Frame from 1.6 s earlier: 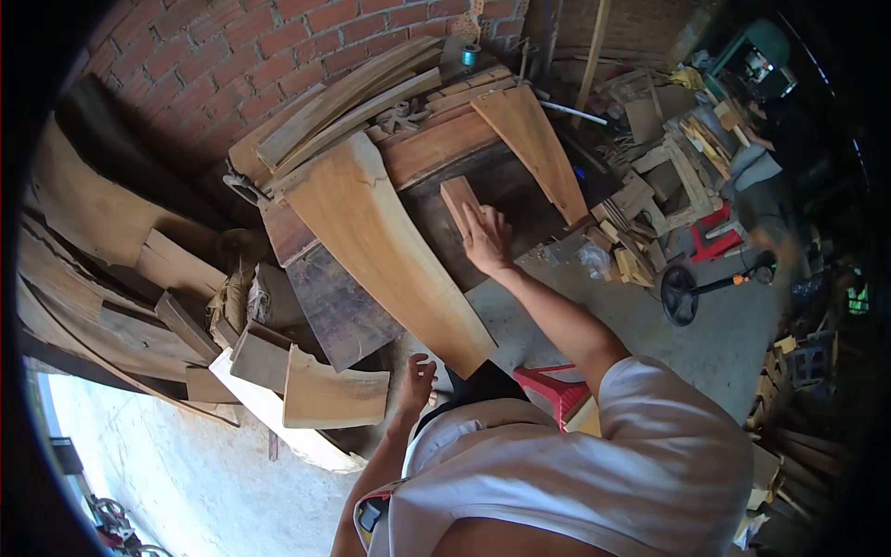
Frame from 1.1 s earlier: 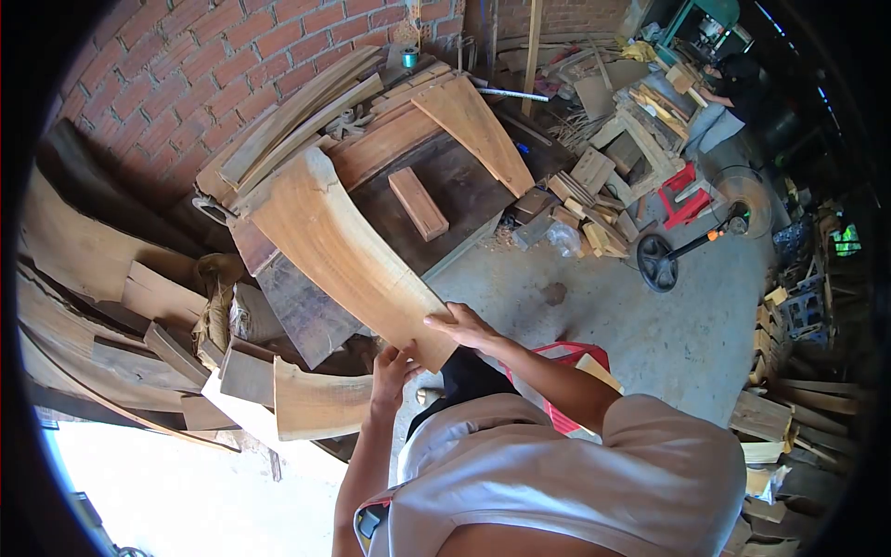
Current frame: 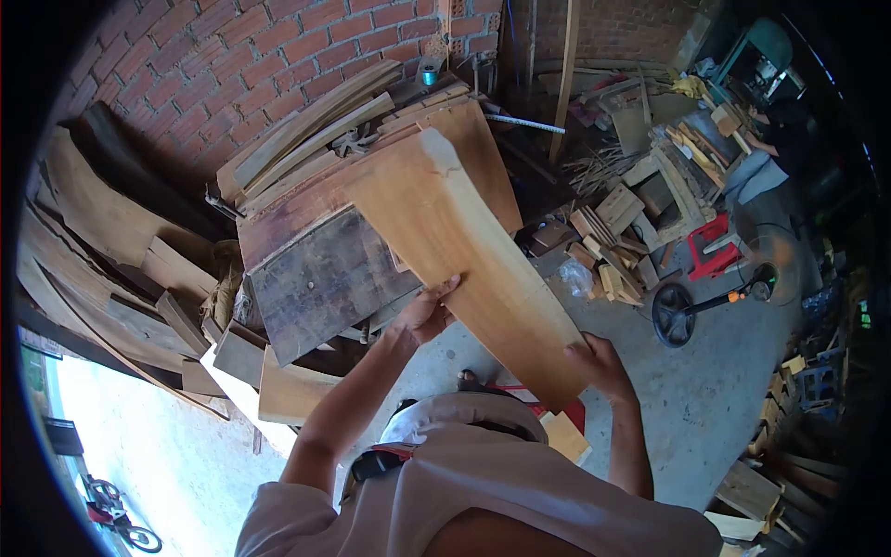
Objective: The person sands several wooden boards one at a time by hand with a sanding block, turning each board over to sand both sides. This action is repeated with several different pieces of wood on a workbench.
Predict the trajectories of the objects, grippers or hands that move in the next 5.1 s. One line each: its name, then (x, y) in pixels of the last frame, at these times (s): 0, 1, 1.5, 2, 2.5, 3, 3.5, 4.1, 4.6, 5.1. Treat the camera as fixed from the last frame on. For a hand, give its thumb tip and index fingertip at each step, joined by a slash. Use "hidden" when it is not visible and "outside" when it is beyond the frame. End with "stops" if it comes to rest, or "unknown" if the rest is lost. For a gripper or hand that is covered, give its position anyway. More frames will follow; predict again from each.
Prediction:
wooden sanding block: (396, 232) (396, 232) (394, 226) (393, 226) (401, 245) (414, 259) (414, 259) (348, 325) (278, 201) (341, 316)
wide tapered orange board with pale edge: (466, 262) (478, 161) (492, 168) stops
long narrow pale board: (313, 114) (313, 114) (315, 122) (321, 131) (323, 258) (302, 293) (335, 295) (320, 277) stops
left hand: (454, 275)/(464, 270) (317, 271)/(323, 268) (278, 175)/(256, 146) (278, 209)/(258, 179) (341, 382)/(304, 362) (366, 382)/(322, 381) (382, 365)/(342, 357) (343, 324)/(316, 317) (267, 198)/(255, 197) (334, 315)/(309, 308)
right hand: (565, 349)/(561, 346) (511, 233)/(521, 209) (378, 241)/(386, 201) (384, 242)/(385, 199) (397, 256)/(390, 215) (411, 271)/(403, 229) (410, 269)/(399, 232) (345, 334)/(331, 302) (273, 217)/(265, 190) (341, 335)/(326, 296)

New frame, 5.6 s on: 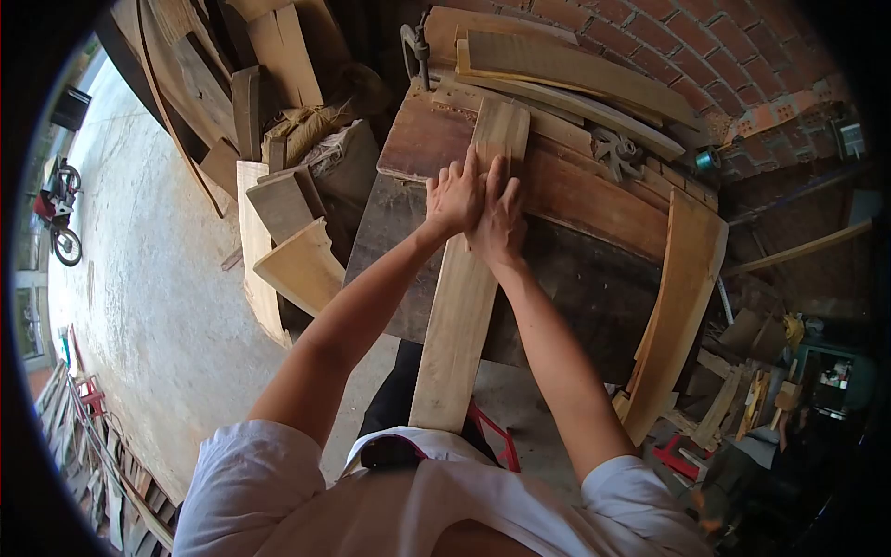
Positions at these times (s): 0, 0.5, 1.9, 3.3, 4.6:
wooden sanding block: (486, 188) (484, 227) (445, 375) (581, 360) (583, 361)
long narrow pale board: (466, 265) (466, 265) (466, 265) (465, 301) (475, 321)
left hand: (487, 178)/(467, 146) (486, 217)/(464, 182) (443, 377)/(415, 343) (444, 408)/(435, 384) (450, 399)/(443, 380)
right hand: (471, 200)/(501, 162) (467, 243)/(498, 204) (437, 398)/(457, 363) (566, 368)/(606, 342) (469, 378)/(477, 365)

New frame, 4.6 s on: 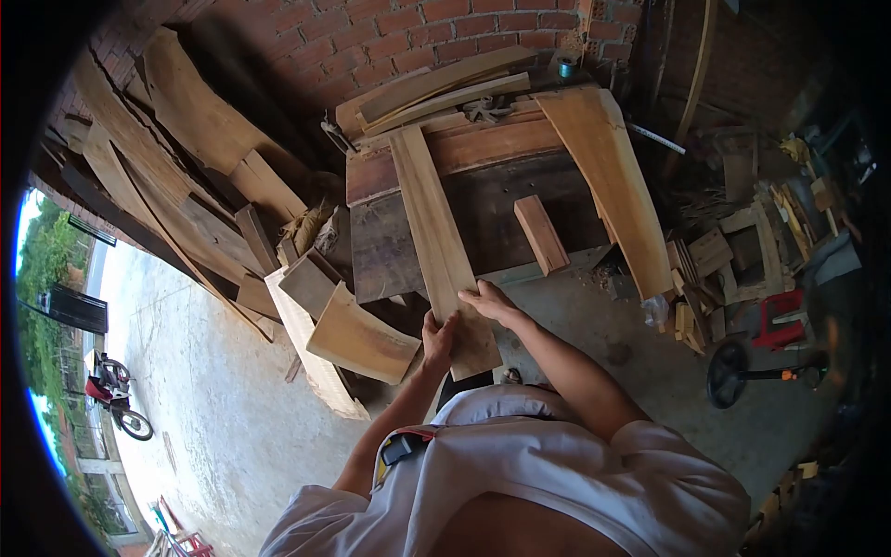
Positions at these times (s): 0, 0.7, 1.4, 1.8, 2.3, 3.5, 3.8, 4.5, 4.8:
wooden sanding block: (542, 234) (519, 229) (406, 176) (400, 156) (436, 264) (429, 240) (397, 146) (528, 235) (541, 225)
long narrow pale board: (440, 248) (430, 237) (414, 215) (414, 215) (414, 215) (414, 215) (414, 215) (428, 237) (429, 242)
left hand: (454, 313)/(445, 306) (436, 295)/(413, 279) (399, 168)/(382, 164) (393, 150)/(377, 146) (431, 257)/(403, 245) (418, 230)/(392, 220) (386, 137)/(370, 133) (445, 313)/(416, 304) (446, 316)/(447, 313)
right hand: (461, 291)/(470, 287) (511, 251)/(530, 219) (402, 198)/(399, 163) (393, 178)/(392, 144) (438, 294)/(432, 249) (435, 266)/(419, 218) (390, 166)/(388, 132) (517, 257)/(523, 218) (526, 243)/(531, 211)

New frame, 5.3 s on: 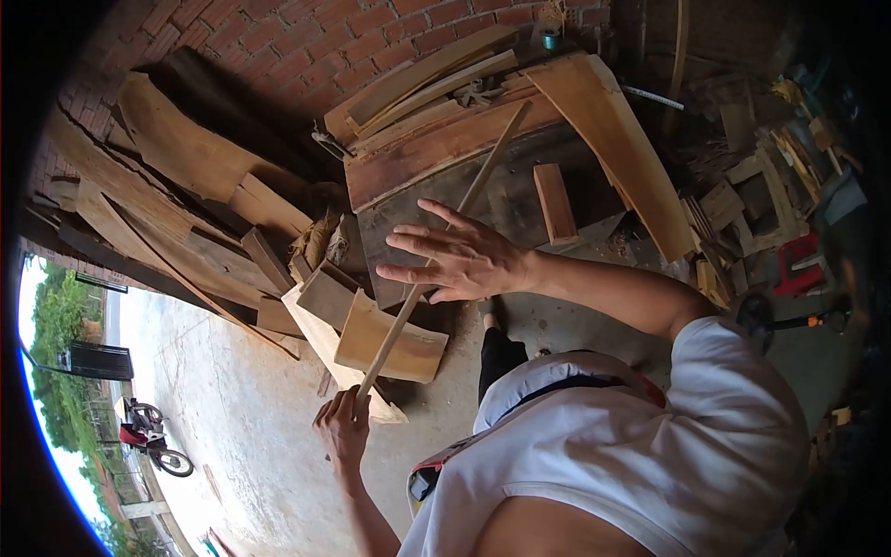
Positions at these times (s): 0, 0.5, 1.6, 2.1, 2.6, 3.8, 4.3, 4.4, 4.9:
wooden sanding block: (554, 203) (554, 203) (554, 203) (554, 203) (545, 203) (406, 164) (410, 174) (396, 147) (409, 161)
long narrow pale board: (440, 251) (395, 185) (445, 232) (447, 229) stops
left hand: (364, 398)/(357, 391) (317, 271)/(282, 255) (450, 275)/(457, 287) (466, 294)/(468, 300) (459, 298)/(454, 300) (404, 166)/(382, 162) (410, 178)/(386, 173) (394, 148)/(374, 148) (408, 165)/(387, 160)
right hand: (435, 302)/(384, 272) (465, 245)/(490, 233) (476, 274)/(487, 269) (479, 279)/(480, 253) (536, 218)/(547, 183) (398, 179)/(396, 148) (413, 190)/(400, 158) (399, 165)/(387, 135) (407, 178)/(401, 147)

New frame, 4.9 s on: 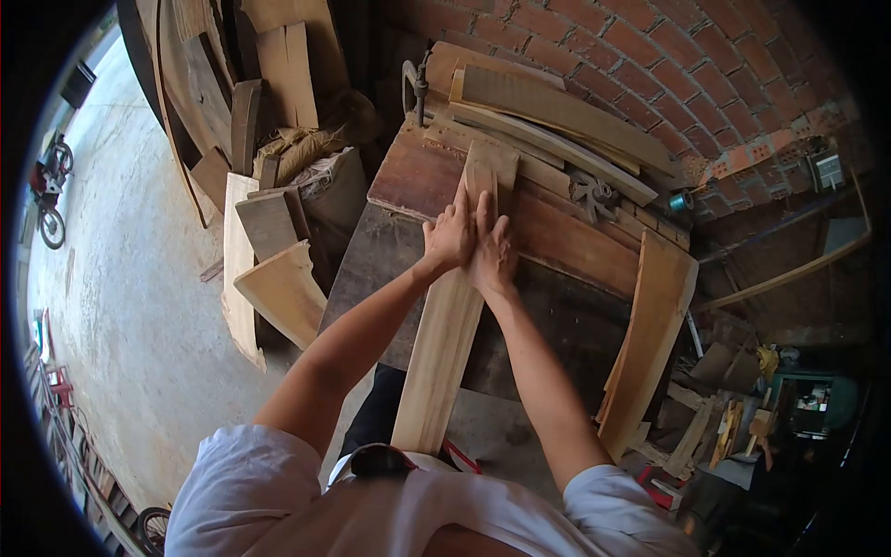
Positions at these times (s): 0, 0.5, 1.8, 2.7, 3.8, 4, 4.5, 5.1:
wooden sanding block: (477, 209) (492, 239) (468, 172) (443, 303) (437, 345) (468, 223) (482, 177) (470, 277)
left hand: (474, 218)/(457, 184) (488, 245)/(473, 205) (468, 170)/(448, 144) (440, 316)/(415, 279) (436, 359)/(410, 321) (465, 226)/(442, 195) (481, 175)/(462, 153) (468, 286)/(450, 252)
right hand: (462, 235)/(489, 196) (476, 263)/(506, 223) (456, 190)/(479, 152) (436, 331)/(454, 290) (430, 375)/(447, 335) (458, 249)/(478, 204) (473, 200)/(491, 159) (463, 302)/(487, 263)

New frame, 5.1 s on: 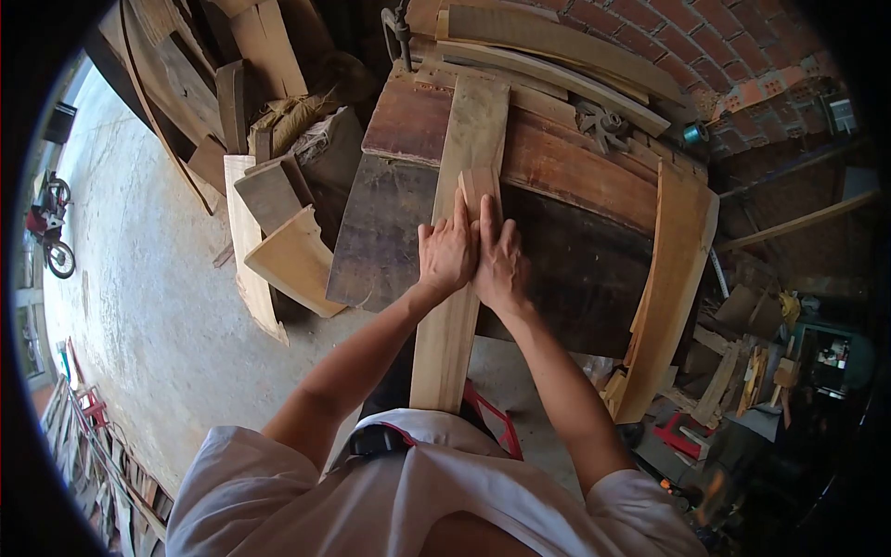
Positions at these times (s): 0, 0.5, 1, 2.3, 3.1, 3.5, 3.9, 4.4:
wooden sanding block: (477, 216) (491, 141) (458, 314) (499, 267) (435, 247) (456, 100) (434, 281) (451, 101)
left hand: (476, 226)/(453, 192) (488, 142)/(465, 118) (455, 324)/(429, 288) (497, 269)/(484, 225) (428, 239)/(399, 205) (447, 87)/(435, 70) (427, 281)/(400, 245) (444, 86)/(427, 72)
right hand: (472, 243)/(493, 199) (475, 169)/(502, 121) (450, 347)/(466, 304) (475, 295)/(501, 253) (431, 274)/(434, 222) (437, 121)/(453, 77) (429, 312)/(434, 264) (441, 123)/(450, 78)

